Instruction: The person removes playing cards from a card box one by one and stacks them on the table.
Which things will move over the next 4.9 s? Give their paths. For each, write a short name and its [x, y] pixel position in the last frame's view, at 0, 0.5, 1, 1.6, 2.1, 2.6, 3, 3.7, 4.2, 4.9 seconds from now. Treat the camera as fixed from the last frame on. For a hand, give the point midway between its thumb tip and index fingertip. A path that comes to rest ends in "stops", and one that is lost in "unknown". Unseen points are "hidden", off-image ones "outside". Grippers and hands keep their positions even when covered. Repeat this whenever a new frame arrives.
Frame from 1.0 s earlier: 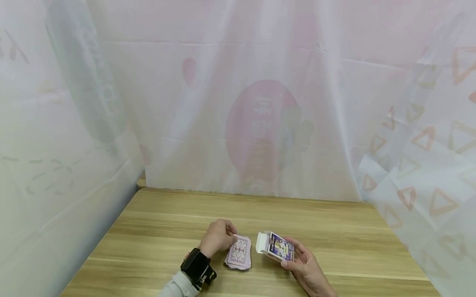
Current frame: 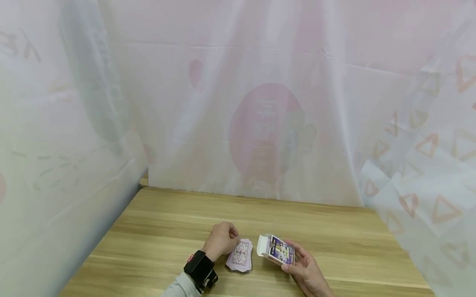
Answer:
pink-backed playing card: hidden hidden hidden hidden hidden [267, 247] [265, 244] [259, 236] [250, 241] [243, 251]
left hand: [232, 237] [254, 236] [261, 251] [258, 256] [258, 255] [254, 248] [250, 242] [240, 228] [235, 225] [231, 232]

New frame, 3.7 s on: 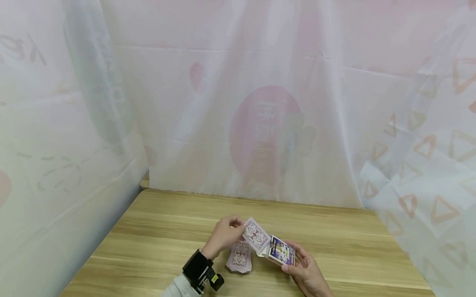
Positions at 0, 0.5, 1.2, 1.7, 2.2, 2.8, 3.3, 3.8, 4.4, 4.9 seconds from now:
pink-backed playing card: [256, 235] [247, 240] [241, 251] [240, 252] [240, 254] [240, 258] stops
left hand: [239, 229] [234, 226] [230, 232] [230, 235] [230, 236] [230, 236] [242, 236] [257, 249] [257, 254] [252, 247]

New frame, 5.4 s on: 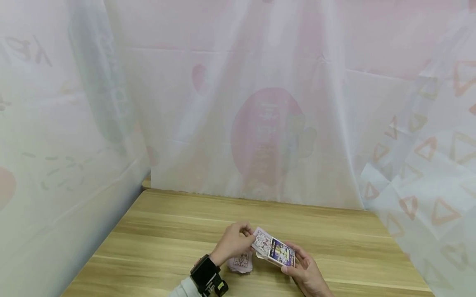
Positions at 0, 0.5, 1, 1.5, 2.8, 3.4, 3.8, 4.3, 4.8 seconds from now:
pink-backed playing card: [263, 242] [256, 237] [243, 240] [243, 251] [241, 258] stops
left hand: [249, 238] [239, 225] [234, 226] [234, 234] [229, 239] [242, 239] [255, 245] [258, 254] [258, 256]

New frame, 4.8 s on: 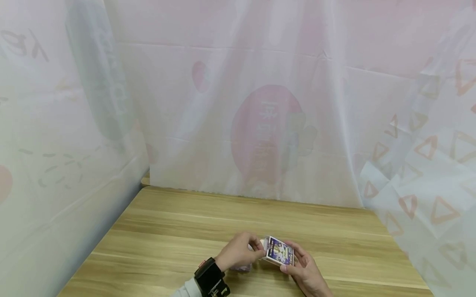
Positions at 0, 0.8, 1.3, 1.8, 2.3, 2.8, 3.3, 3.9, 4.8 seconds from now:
pink-backed playing card: hidden [265, 243] [261, 240] [258, 234] [247, 237] [242, 249] [241, 252] [240, 258] [240, 258]
left hand: [257, 254] [251, 248] [247, 236] [240, 226] [236, 221] [233, 233] [231, 236] [230, 237] [250, 233]

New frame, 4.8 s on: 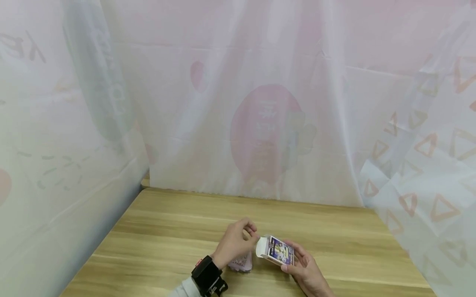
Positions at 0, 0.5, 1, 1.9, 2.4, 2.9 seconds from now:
pink-backed playing card: hidden hidden hidden [265, 243] [259, 238] [250, 236]
left hand: [250, 233] [259, 246] [259, 252] [254, 247] [246, 234] [238, 224]

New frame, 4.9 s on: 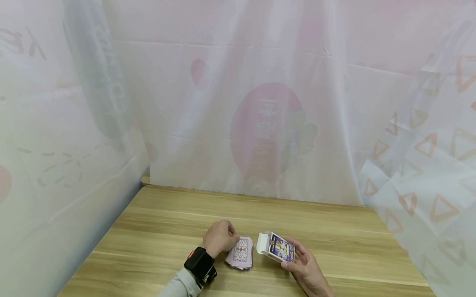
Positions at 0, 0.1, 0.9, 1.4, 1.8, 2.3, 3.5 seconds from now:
left hand: [230, 236] [229, 236] [245, 234] [258, 237] [259, 246] [259, 250] [246, 229]

